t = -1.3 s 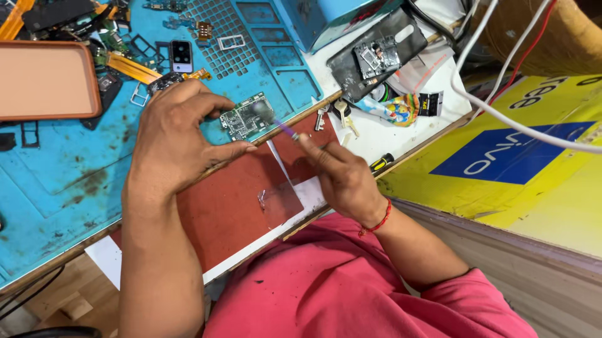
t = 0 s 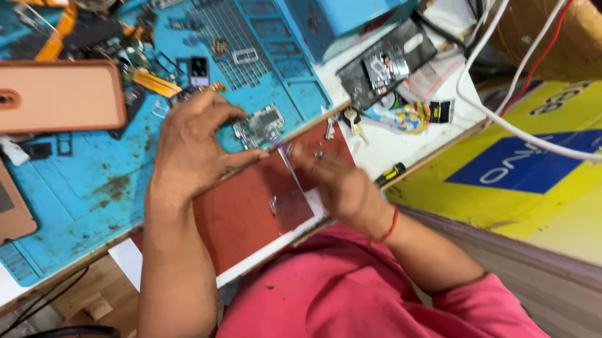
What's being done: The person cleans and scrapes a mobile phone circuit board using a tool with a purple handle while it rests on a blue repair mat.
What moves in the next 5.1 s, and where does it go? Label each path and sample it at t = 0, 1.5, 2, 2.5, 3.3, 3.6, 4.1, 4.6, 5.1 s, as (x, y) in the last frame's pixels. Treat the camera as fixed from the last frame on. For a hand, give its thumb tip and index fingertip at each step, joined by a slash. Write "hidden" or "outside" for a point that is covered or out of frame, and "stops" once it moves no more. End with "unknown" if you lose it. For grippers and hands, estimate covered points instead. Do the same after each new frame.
purple-handled toothbrush: (280, 144) (283, 150) (281, 151) (285, 146) (299, 114) (300, 116) (292, 127) (282, 137) (288, 152)
left hand: (261, 161)/(241, 121) (267, 154)/(243, 113) (271, 154)/(243, 109) (271, 160)/(241, 96) (270, 158)/(241, 110) (270, 156)/(245, 114) (271, 155)/(243, 114) (271, 155)/(243, 105) (269, 156)/(241, 109)
right hand: (320, 171)/(297, 143) (330, 161)/(299, 140) (327, 170)/(296, 149) (327, 171)/(296, 150) (337, 157)/(307, 135) (335, 151)/(309, 127) (325, 153)/(300, 132) (326, 156)/(293, 133) (332, 169)/(302, 145)

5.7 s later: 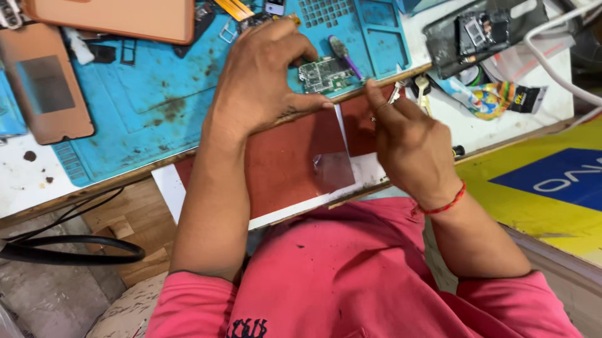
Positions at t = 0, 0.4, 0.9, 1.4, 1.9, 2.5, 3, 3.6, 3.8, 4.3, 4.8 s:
purple-handled toothbrush: (356, 70) (351, 80) (365, 102) (351, 75) (371, 75) (331, 100) (332, 115) (367, 76) (366, 81) (366, 69) (348, 86)
left hand: (328, 111)/(308, 63) (327, 108)/(307, 60) (322, 104)/(303, 54) (327, 108)/(307, 58) (323, 105)/(308, 42) (324, 101)/(307, 32) (321, 118)/(301, 32) (330, 137)/(303, 96) (331, 138)/(305, 100) (333, 133)/(309, 98) (330, 126)/(307, 92)
right hand: (390, 131)/(372, 95) (381, 128)/(365, 92) (388, 142)/(373, 107) (381, 126)/(365, 93) (393, 125)/(371, 92) (373, 136)/(348, 101) (367, 147)/(347, 121) (390, 115)/(366, 84) (394, 130)/(362, 101) (396, 116)/(371, 87) (378, 130)/(351, 99)

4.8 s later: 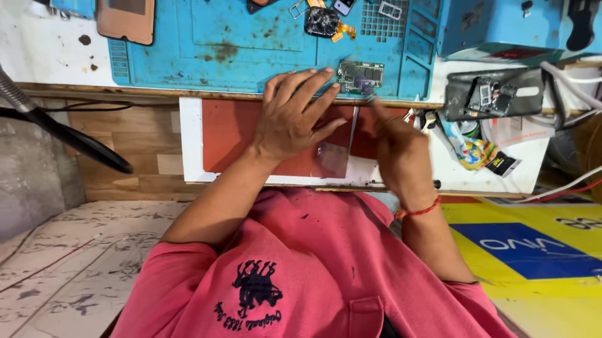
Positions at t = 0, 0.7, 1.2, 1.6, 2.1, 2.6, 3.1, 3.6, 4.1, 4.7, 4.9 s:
purple-handled toothbrush: (368, 92) (362, 92) (366, 107) (358, 89) (365, 102) (373, 105) (378, 100) (383, 88) (351, 102) (377, 88) (368, 101)
left hand: (341, 120)/(333, 84) (335, 115)/(334, 88) (330, 109)/(332, 88) (328, 110)/(331, 90) (329, 105)/(334, 85) (329, 104)/(334, 84) (329, 108)/(334, 87) (330, 106)/(332, 84) (334, 103)/(337, 80) (333, 101)/(344, 60) (341, 94)/(352, 48)
right hand: (378, 138)/(367, 103) (378, 132)/(371, 100) (376, 149)/(368, 118) (373, 140)/(367, 106) (381, 140)/(372, 105) (385, 145)/(380, 111) (391, 139)/(387, 106) (387, 133)/(385, 105) (374, 145)/(370, 102) (381, 139)/(380, 105) (375, 142)/(372, 106)

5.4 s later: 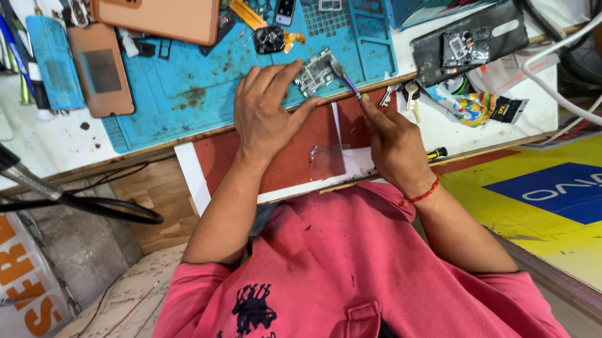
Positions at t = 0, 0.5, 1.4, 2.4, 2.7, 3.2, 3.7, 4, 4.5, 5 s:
purple-handled toothbrush: (353, 87) (337, 87) (349, 70) (353, 70) (332, 97) (323, 95) (341, 79) (336, 66) (342, 58) (385, 89)
green phone circuit board: (316, 73) (318, 66) (314, 70) (314, 73) (313, 70) (311, 68) (311, 67) (312, 70) (316, 72) (332, 67)
left hand: (320, 100)/(300, 59) (316, 100)/(302, 82) (312, 95)/(305, 97) (314, 101)/(308, 101) (312, 98)/(306, 96) (308, 93)/(302, 94) (310, 94)/(304, 94) (312, 95)/(306, 94) (309, 96)/(299, 86) (347, 106)/(339, 79)
right hand: (376, 130)/(359, 98) (368, 121)/(350, 92) (371, 111)/(352, 86) (378, 114)/(361, 88) (371, 124)/(346, 94) (359, 124)/(338, 96) (368, 118)/(354, 89) (357, 103)/(346, 76) (370, 96)/(356, 69) (379, 123)/(383, 97)

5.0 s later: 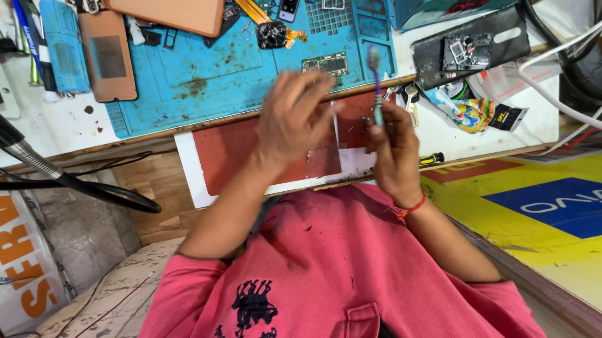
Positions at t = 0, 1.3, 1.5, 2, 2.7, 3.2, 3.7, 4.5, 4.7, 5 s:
purple-handled toothbrush: (378, 90) (311, 96) (304, 90) (311, 83) (305, 96) (310, 111) (322, 88) (307, 115) (306, 91) (292, 121)
green phone circuit board: (325, 67) (325, 68) (327, 66) (326, 70) (322, 70) (325, 76) (321, 71) (317, 92) (320, 81) (321, 87)
left hand: (340, 105)/(332, 78) (303, 110)/(298, 107) (300, 103)/(289, 107) (307, 91)/(293, 91) (278, 148)/(287, 116) (290, 151)/(296, 121) (296, 139)/(303, 109) (285, 156)/(292, 125) (289, 138)/(294, 109) (271, 160)/(278, 129)
right hand: (371, 123)/(375, 98) (350, 72)/(349, 34) (347, 76)/(343, 46) (326, 78)/(319, 49) (332, 84)/(337, 43) (333, 85)/(336, 49) (334, 83)/(339, 39) (333, 98)/(335, 62) (337, 96)/(338, 62) (331, 91)/(334, 56)

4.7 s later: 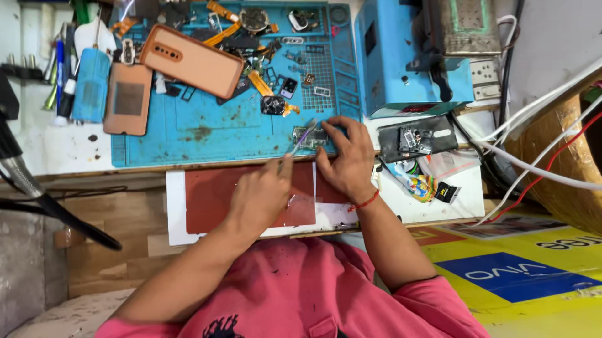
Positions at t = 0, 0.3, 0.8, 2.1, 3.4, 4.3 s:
purple-handled toothbrush: (298, 145) (284, 166) (287, 137) (294, 149) (304, 149) (301, 150)
left hand: (278, 179)/(286, 157) (260, 196)/(271, 170) (267, 170)/(274, 148) (274, 182)/(282, 160) (281, 177)/(294, 159) (280, 177)/(292, 158)
right hand: (322, 152)/(326, 127) (319, 146)/(324, 122) (321, 141)/(326, 118) (323, 141)/(328, 117) (334, 138)/(333, 118) (337, 137)/(332, 120)

